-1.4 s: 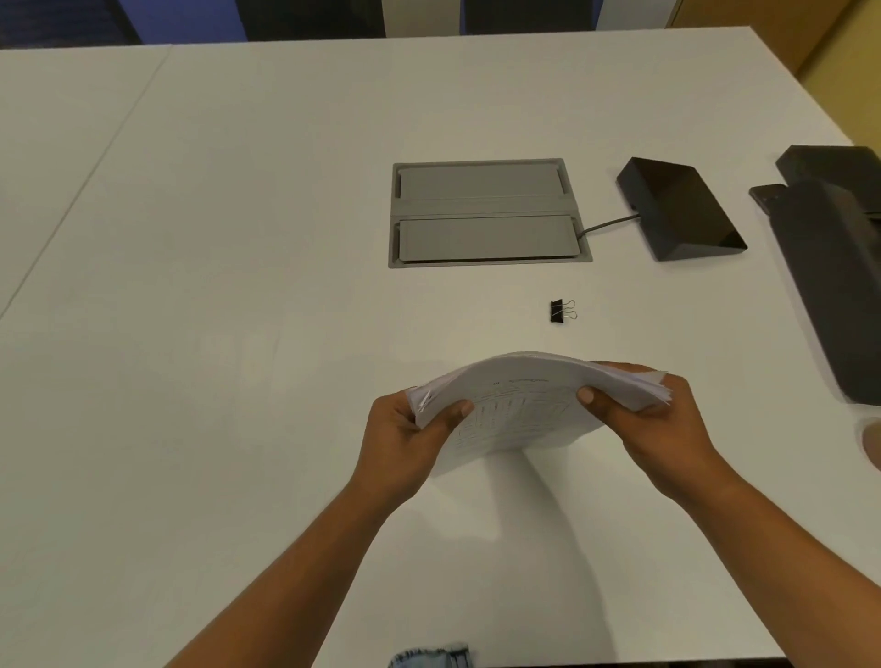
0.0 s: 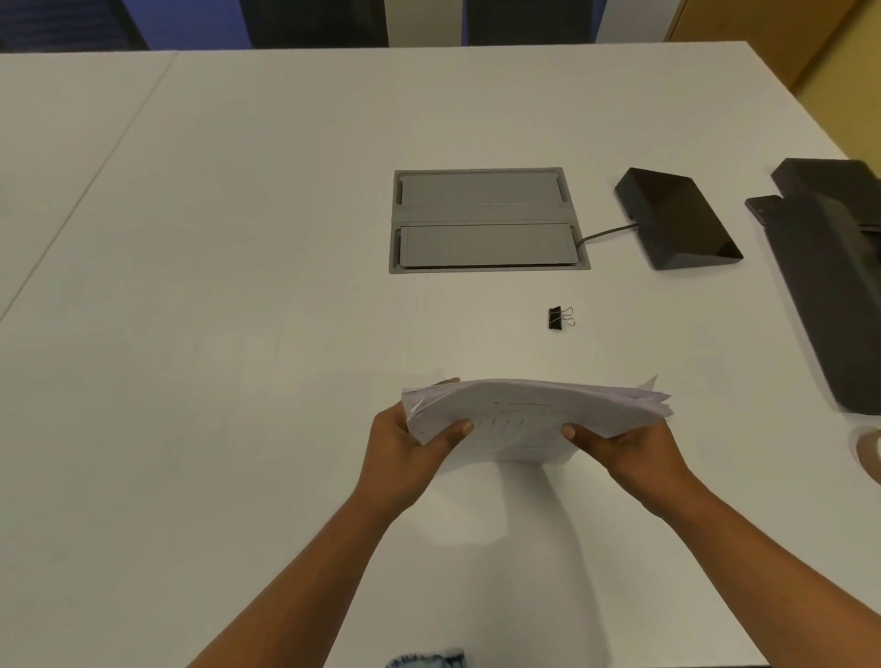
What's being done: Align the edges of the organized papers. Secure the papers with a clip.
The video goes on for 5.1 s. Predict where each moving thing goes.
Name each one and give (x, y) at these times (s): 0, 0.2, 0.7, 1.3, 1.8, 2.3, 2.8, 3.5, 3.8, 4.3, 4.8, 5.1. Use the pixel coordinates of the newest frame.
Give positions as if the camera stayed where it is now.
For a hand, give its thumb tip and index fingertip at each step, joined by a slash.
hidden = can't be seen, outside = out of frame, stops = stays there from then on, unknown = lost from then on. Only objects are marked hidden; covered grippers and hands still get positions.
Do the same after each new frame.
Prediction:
stack of printed white papers: (523, 419) (520, 419) (480, 445) (447, 429) (446, 419) (442, 440) (457, 452) (452, 472) (449, 472) stops
black binder clip: (557, 318) (557, 318) (557, 318) (553, 314) (552, 324) (513, 440) (440, 394) (430, 423) (442, 410) (446, 387) (449, 362) (446, 355)
left hand: (467, 418)/(464, 381) (467, 393)/(473, 384) (428, 364)/(444, 362) (408, 375)/(422, 353) (405, 369)/(423, 347) (407, 372)/(424, 360) (430, 372)/(447, 371) (420, 388)/(432, 381) (416, 390)/(427, 383) (419, 385)/(431, 381) (419, 386)/(432, 383) (422, 386)/(439, 377)
right hand: (564, 426)/(575, 383) (568, 423)/(571, 386) (557, 393)/(538, 389) (559, 304)/(568, 313) (567, 327)/(569, 327) (535, 452)/(532, 447) (464, 409)/(459, 397) (443, 431)/(448, 429) (453, 425)/(451, 387) (456, 403)/(457, 371) (458, 382)/(479, 360) (458, 372)/(472, 347)

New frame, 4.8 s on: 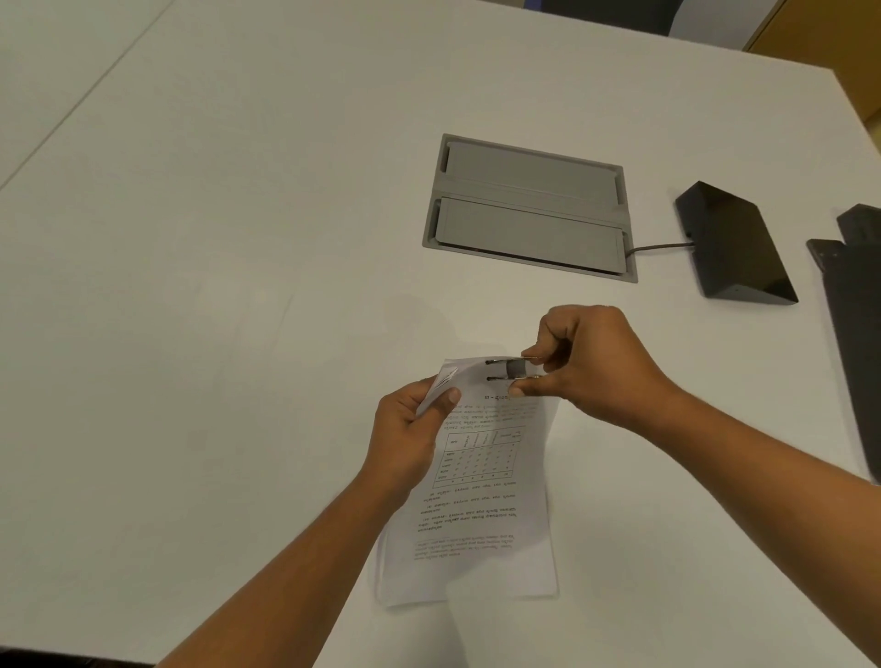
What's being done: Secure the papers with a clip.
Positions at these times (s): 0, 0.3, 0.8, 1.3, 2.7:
stack of printed white papers: (472, 485) (475, 484) (483, 476) (490, 459) (492, 358)
black binder clip: (511, 369) (507, 360) (498, 367) (475, 353) (461, 262)
left hand: (455, 384)/(473, 384) (460, 385)/(484, 380) (476, 384)/(491, 388) (456, 374)/(469, 372) (445, 436)/(427, 391)
right hand: (507, 390)/(539, 371) (508, 378)/(534, 354) (497, 389)/(515, 353) (616, 366)/(569, 370) (550, 407)/(558, 381)

